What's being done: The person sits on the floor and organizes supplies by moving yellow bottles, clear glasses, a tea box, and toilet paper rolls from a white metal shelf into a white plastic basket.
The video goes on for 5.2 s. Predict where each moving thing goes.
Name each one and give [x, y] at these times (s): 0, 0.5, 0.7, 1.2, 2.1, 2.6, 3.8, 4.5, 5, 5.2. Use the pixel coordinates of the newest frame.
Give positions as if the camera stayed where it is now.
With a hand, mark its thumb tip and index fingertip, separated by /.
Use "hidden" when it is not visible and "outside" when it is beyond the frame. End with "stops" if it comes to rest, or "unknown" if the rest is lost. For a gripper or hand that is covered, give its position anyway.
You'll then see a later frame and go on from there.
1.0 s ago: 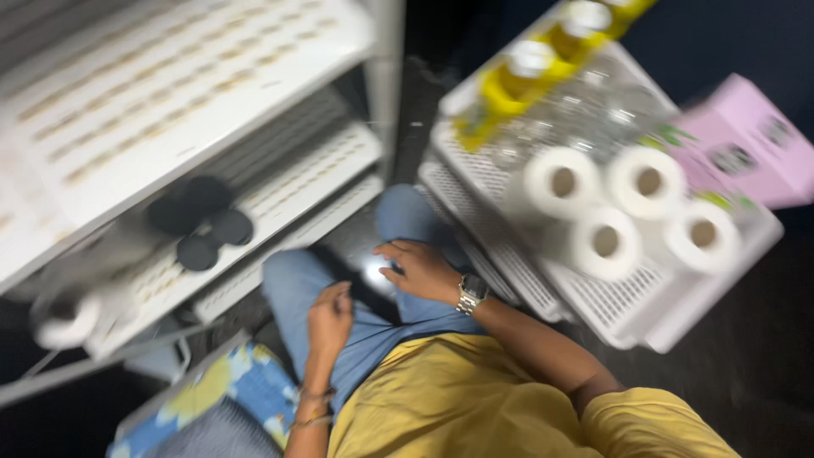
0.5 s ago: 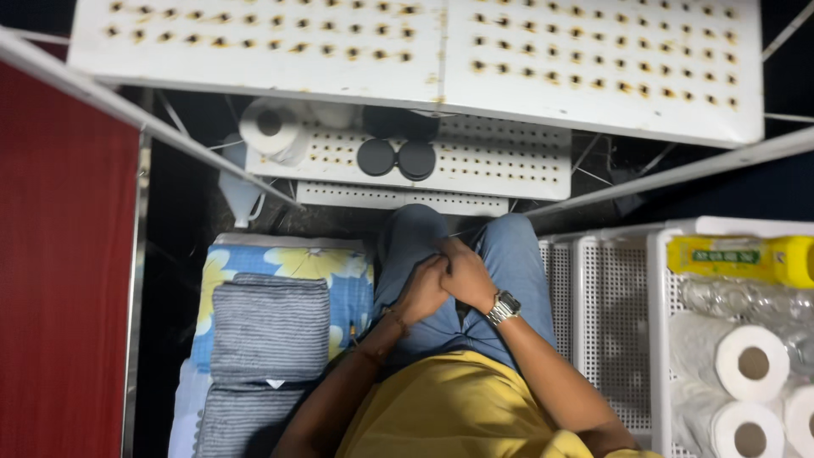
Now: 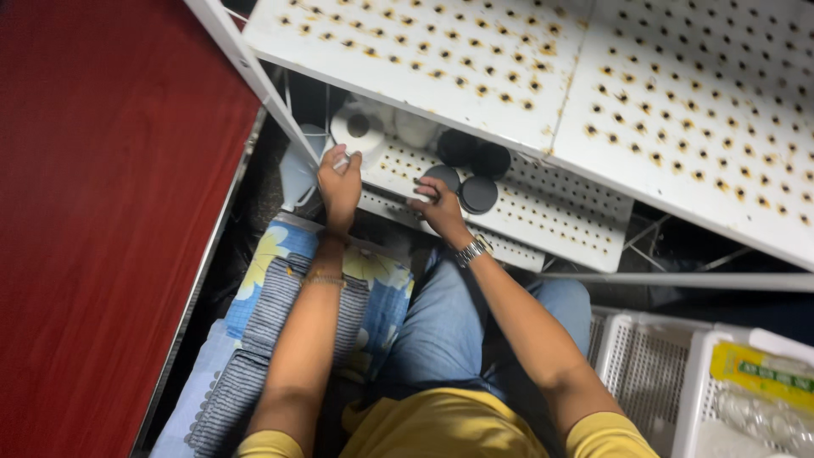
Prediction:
white toilet paper roll: [357, 130] [370, 149] [375, 161] [483, 217] outside outside hidden hidden hidden hidden
white toilet paper roll: [415, 129] [415, 129] [415, 129] [415, 129] [415, 129] [415, 129] [415, 129] [412, 147] [413, 155] [453, 170]
left hand: [367, 149]/[351, 142] [363, 136]/[347, 139] [360, 136]/[348, 148] [456, 213]/[449, 213] outside outside [411, 165]/[402, 146] [405, 144]/[389, 145] [404, 156]/[388, 156] [433, 174]/[423, 169]
right hand: [403, 206]/[417, 181] [362, 176]/[391, 137] [361, 188]/[396, 148] [466, 245]/[515, 206] outside outside [434, 173]/[458, 163] [409, 172]/[420, 174] [408, 185]/[431, 139] [444, 211]/[481, 162]

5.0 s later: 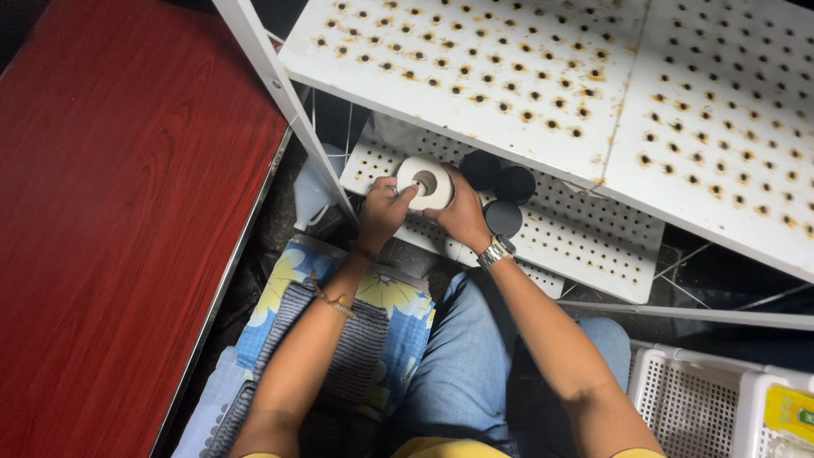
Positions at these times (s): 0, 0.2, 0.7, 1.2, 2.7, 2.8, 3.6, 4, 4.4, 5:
white toilet paper roll: [425, 184] [466, 202] outside outside outside stops
white toilet paper roll: [396, 132] [396, 132] [396, 132] [396, 132] [396, 132] [396, 132] [400, 140] [403, 164] [507, 281] outside
left hand: [417, 188]/[400, 187] [448, 209]/[437, 203] outside outside [384, 181]/[378, 163] [380, 168]/[371, 154] [380, 198]/[371, 182] [395, 191]/[380, 162] [489, 324]/[487, 265] outside
right hand: [420, 218]/[445, 170] [460, 248]/[499, 198] outside outside [468, 260]/[484, 236] [450, 238]/[466, 214] [396, 168]/[419, 158] [396, 194]/[426, 158] [494, 337]/[551, 282] outside

